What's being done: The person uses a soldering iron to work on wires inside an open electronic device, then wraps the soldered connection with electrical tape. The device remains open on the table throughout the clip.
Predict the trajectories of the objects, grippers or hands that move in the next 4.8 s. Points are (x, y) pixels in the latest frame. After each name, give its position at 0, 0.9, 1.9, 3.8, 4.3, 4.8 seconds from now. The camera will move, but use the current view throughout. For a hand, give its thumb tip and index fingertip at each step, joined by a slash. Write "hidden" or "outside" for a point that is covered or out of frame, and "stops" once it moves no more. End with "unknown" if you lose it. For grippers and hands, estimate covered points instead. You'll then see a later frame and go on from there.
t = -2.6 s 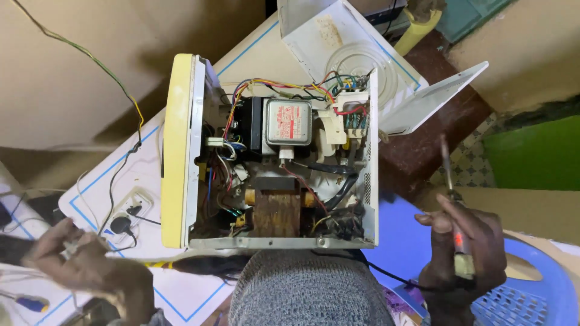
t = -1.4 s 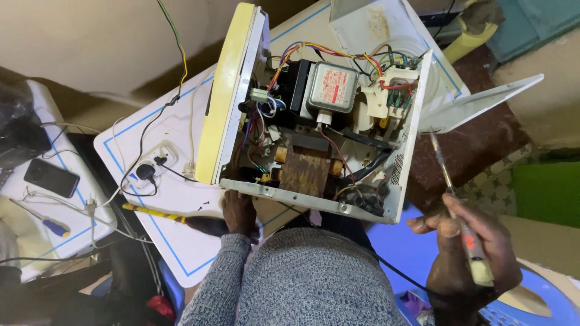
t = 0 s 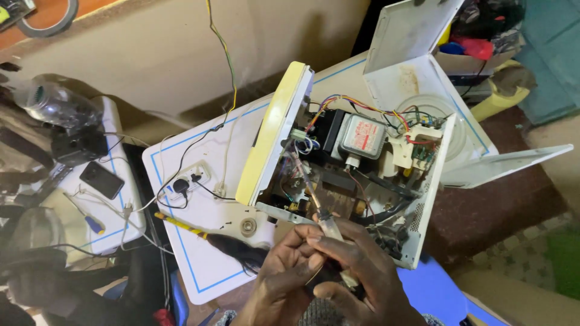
soldering iron: (323, 215) (172, 157) (238, 151) (215, 138) (234, 126) (234, 126)
roll of black electrical tape: hidden (388, 240) (403, 244) (410, 244) (406, 203) (418, 228)
left hand: (321, 259)/(322, 238) (175, 179)/(190, 158) (238, 159)/(236, 156) (220, 151)/(205, 146) (189, 150)/(173, 149) (409, 232)/(418, 207)
right hand: (321, 284)/(309, 238) (369, 255)/(390, 261) (379, 239)/(382, 254) (380, 249)/(395, 225) (386, 216)/(414, 190) (399, 250)/(431, 221)

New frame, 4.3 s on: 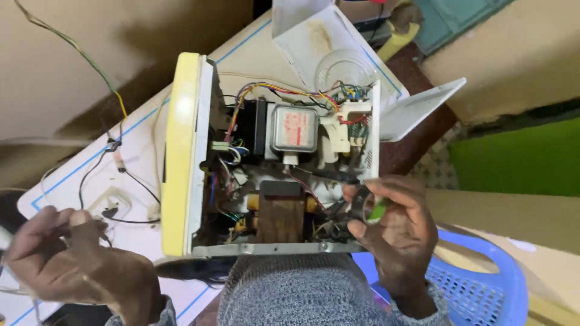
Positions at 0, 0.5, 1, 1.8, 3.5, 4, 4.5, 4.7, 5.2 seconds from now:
roll of black electrical tape: (368, 206) (388, 238) (394, 273) (411, 275) hidden (536, 275) (507, 283) (487, 284) (438, 286)
left hand: (82, 216)/(56, 224) (383, 254)/(387, 226) (380, 286)/(375, 291) (425, 301)/(414, 283) (539, 243)/(527, 253) outside/(571, 282) (513, 288)/(506, 255) (482, 297)/(477, 281) (423, 302)/(430, 283)
right hand: (350, 225)/(373, 191) (371, 258)/(395, 217) (376, 284)/(385, 255) (422, 284)/(433, 281) (519, 221)/(513, 220) (561, 110)/(539, 118) (427, 163)/(425, 134) (399, 169)/(397, 165) (391, 166)/(383, 128)

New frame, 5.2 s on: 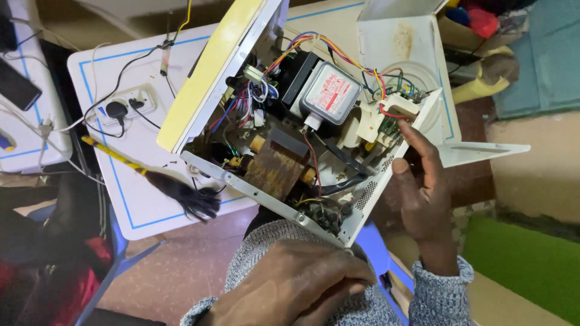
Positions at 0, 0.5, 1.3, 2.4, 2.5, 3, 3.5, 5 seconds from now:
roll of black electrical tape: (382, 287) (334, 265) (320, 250) (319, 189) (318, 187) (374, 197) hidden (207, 51)
strip of black electrical tape: hidden hidden hidden hidden (363, 198) (444, 253) hidden (341, 222)
left hand: (360, 287)/(377, 277) (336, 300)/(346, 290) (299, 250)/(310, 240) (315, 210)/(309, 205) (306, 204)/(317, 205) (390, 222)/(370, 232) (335, 214)/(338, 193) (311, 187)/(337, 186)
right hand: (397, 163)/(409, 126) (404, 200)/(419, 192) (302, 258)/(306, 237) (326, 222)/(345, 218) (328, 210)/(351, 203) (423, 216)/(410, 240) (484, 195)/(475, 196) (326, 216)/(339, 216)

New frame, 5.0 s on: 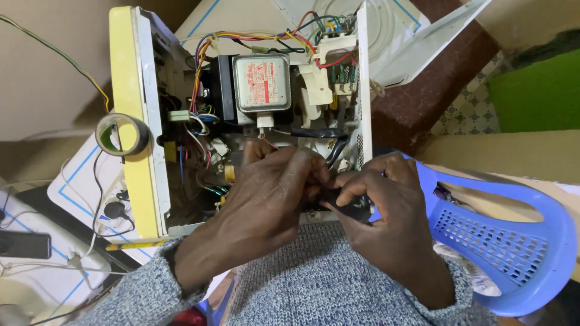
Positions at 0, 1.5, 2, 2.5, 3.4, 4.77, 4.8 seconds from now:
strip of black electrical tape: (347, 205) (329, 202) (322, 187) (331, 174) (328, 201) hidden hidden
left hand: (299, 191)/(319, 178) (313, 208)/(302, 203) (312, 197)/(305, 190) (309, 188)/(311, 190) (318, 184)/(328, 194) (322, 202)/(312, 192) (324, 199)/(309, 191)
right hand: (333, 203)/(343, 198) (316, 201)/(324, 198) (326, 188)/(333, 185) (320, 177)/(333, 171) (340, 204)/(341, 199) (326, 186)/(325, 181) (323, 185)/(325, 179)

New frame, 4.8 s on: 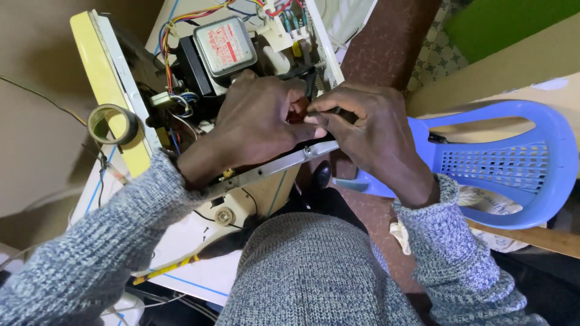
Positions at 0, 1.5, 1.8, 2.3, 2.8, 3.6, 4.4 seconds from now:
left hand: (316, 131)/(300, 128) (320, 116)/(310, 134) (309, 116)/(321, 132) (311, 121)/(315, 128) (303, 125)/(303, 126) (319, 121)/(312, 134) (311, 114)/(311, 127)
right hand: (310, 115)/(310, 109) (334, 127)/(332, 126) (337, 131)/(331, 123) (331, 122)/(340, 126) (314, 108)/(322, 116) (336, 119)/(330, 108) (332, 125)/(332, 119)

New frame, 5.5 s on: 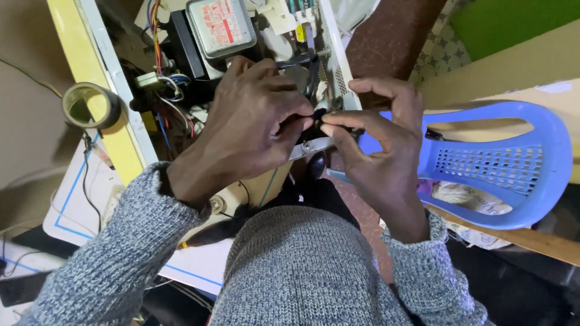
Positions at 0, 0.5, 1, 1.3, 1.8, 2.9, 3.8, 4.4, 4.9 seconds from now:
roll of black electrical tape: (91, 106) (91, 106) (91, 106) (91, 106) (91, 106) (91, 106) (91, 106) (241, 138) (311, 166)
strip of black electrical tape: (319, 118) (315, 117) (311, 117) (308, 116) (310, 117) hidden (305, 122) (312, 124) (312, 124)
left hand: (298, 127)/(309, 113) (292, 119)/(305, 111) (298, 107)/(298, 119) (292, 118)/(303, 123) (294, 117)/(296, 122) (301, 107)/(296, 114) (274, 105)/(270, 88) (229, 168)/(231, 156) (325, 197)/(315, 181)
right hand: (326, 122)/(329, 116) (313, 122)/(318, 130) (308, 129)/(325, 125) (310, 125)/(318, 134) (319, 97)/(315, 99) (331, 118)/(327, 127) (311, 120)/(320, 123) (312, 163)/(317, 131) (325, 186)/(335, 170)

